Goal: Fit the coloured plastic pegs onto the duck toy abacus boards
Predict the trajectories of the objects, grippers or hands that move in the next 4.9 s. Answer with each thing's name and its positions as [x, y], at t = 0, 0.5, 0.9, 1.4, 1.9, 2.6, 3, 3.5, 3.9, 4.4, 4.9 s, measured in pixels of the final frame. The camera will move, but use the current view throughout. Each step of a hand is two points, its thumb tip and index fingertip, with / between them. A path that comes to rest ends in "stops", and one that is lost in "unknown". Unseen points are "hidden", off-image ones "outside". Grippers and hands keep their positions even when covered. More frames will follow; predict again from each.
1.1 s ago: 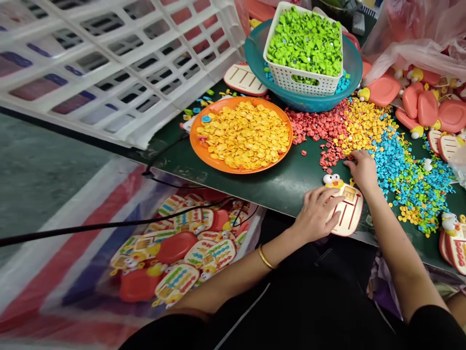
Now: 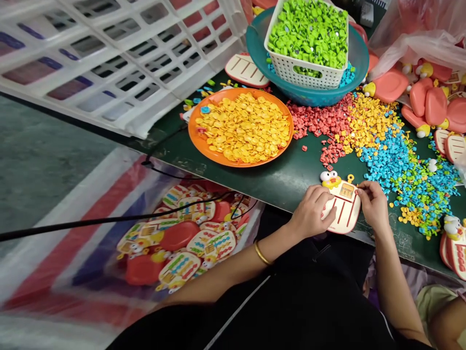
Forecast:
left hand: [335, 208]/[336, 201] [338, 211]/[339, 201] [336, 210]/[339, 196] [336, 207]/[334, 198] [337, 207]/[337, 199] [340, 214]/[345, 192] [339, 209]/[341, 182] [339, 211]/[342, 188] [336, 213]/[340, 193] [337, 211]/[343, 199] [338, 215]/[330, 209]
right hand: [360, 191]/[357, 190] [337, 173]/[333, 174] [346, 169]/[341, 167] [361, 178]/[355, 176] [362, 186]/[351, 186] [353, 199]/[344, 197] [339, 194]/[331, 194] [353, 158]/[352, 145] [353, 170]/[348, 171] [354, 195]/[348, 189] [348, 186]/[342, 186]

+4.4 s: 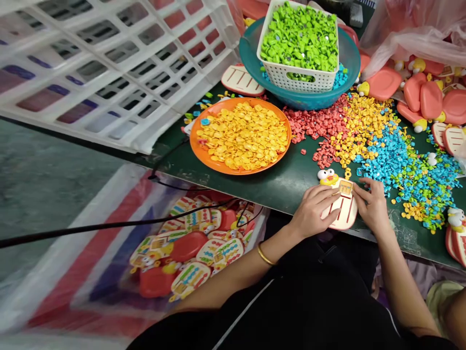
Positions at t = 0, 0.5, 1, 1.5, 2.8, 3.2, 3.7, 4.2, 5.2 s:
left hand: [339, 210]/[344, 199] [340, 214]/[332, 208] [340, 213]/[353, 199] [340, 211]/[339, 202] [341, 210]/[333, 203] [342, 209]/[342, 195] [343, 210]/[338, 196] [344, 210]/[352, 194] [345, 210]/[356, 199]
right hand: [355, 193]/[349, 188] [348, 185]/[342, 185] [351, 165]/[349, 169] [349, 196]/[339, 194] [345, 197]/[337, 193] [362, 175]/[358, 174] [357, 189]/[351, 191] [358, 169]/[352, 168] [364, 184]/[358, 184]

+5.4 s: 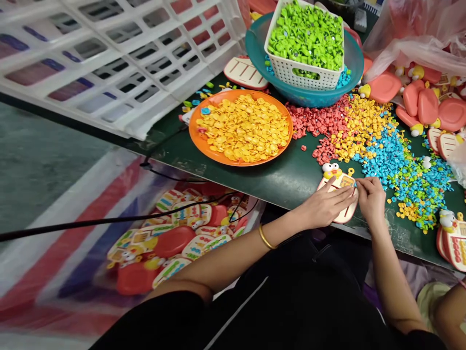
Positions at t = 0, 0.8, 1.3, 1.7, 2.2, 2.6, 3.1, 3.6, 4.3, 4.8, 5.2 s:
duck toy abacus board: [340, 194] [340, 193] [344, 191] [345, 193] [347, 193] [350, 195] stops
left hand: [343, 209]/[358, 200] [349, 209]/[355, 194] [350, 213]/[351, 190] [351, 211]/[354, 191] [356, 211]/[357, 192] [358, 213]/[359, 194] [356, 214]/[363, 189] [359, 217]/[364, 198] [361, 220]/[366, 193] [361, 218]/[362, 185] [363, 219]/[365, 195]
right hand: [360, 184]/[353, 182] [360, 179]/[354, 177] [372, 192]/[367, 188] [385, 200]/[380, 199] [395, 192]/[393, 192] [390, 190]/[385, 187] [374, 193]/[365, 191] [393, 185]/[385, 184] [385, 182]/[379, 182] [365, 188]/[359, 185] [387, 179]/[381, 177]

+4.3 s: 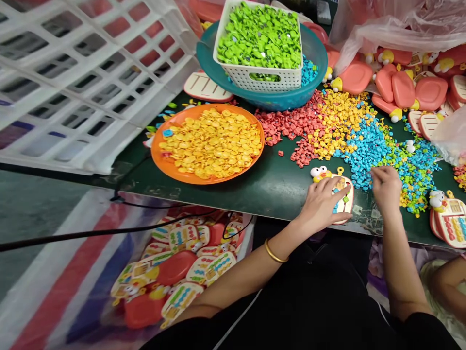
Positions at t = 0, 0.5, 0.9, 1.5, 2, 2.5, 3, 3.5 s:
left hand: [350, 216]/[350, 188] [349, 214]/[345, 181] [351, 214]/[350, 190] [349, 215]/[346, 180] [351, 215]/[352, 181] [350, 220]/[349, 191] [352, 202]/[350, 215] [325, 186]/[313, 168]
right hand: [369, 173]/[364, 174] [348, 184]/[342, 181] [371, 170]/[366, 169] [350, 188]/[343, 182] [356, 192]/[344, 188] [372, 179]/[368, 181] [353, 211]/[346, 204] [347, 188]/[342, 187]

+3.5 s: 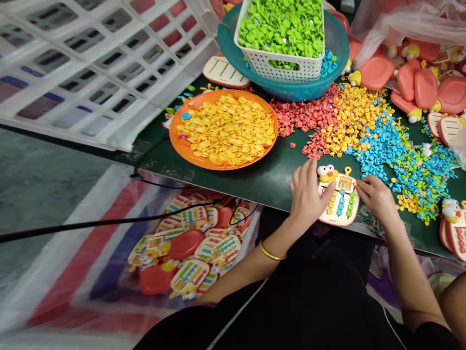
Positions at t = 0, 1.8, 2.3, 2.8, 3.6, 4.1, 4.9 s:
duck toy abacus board: [339, 197] [447, 256] hidden hidden hidden hidden hidden
duck toy abacus board with pegs: [457, 231] outside hidden hidden hidden hidden hidden
red-backed duck toy abacus board: [405, 105] [405, 105] [405, 105] [378, 138] [326, 203] [328, 197] [330, 197]
left hand: [336, 183]/[325, 163] [450, 276]/[436, 230] unknown

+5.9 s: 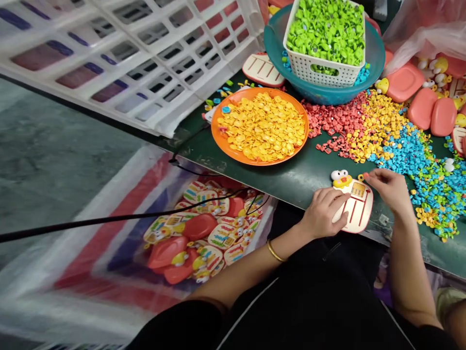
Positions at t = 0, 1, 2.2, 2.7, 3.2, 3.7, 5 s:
right hand: [359, 174]/[363, 181] [370, 167]/[367, 168] [367, 202]/[361, 200] [349, 155]/[344, 158] [369, 189]/[367, 189] [357, 166]/[355, 165] [376, 187]/[367, 188]

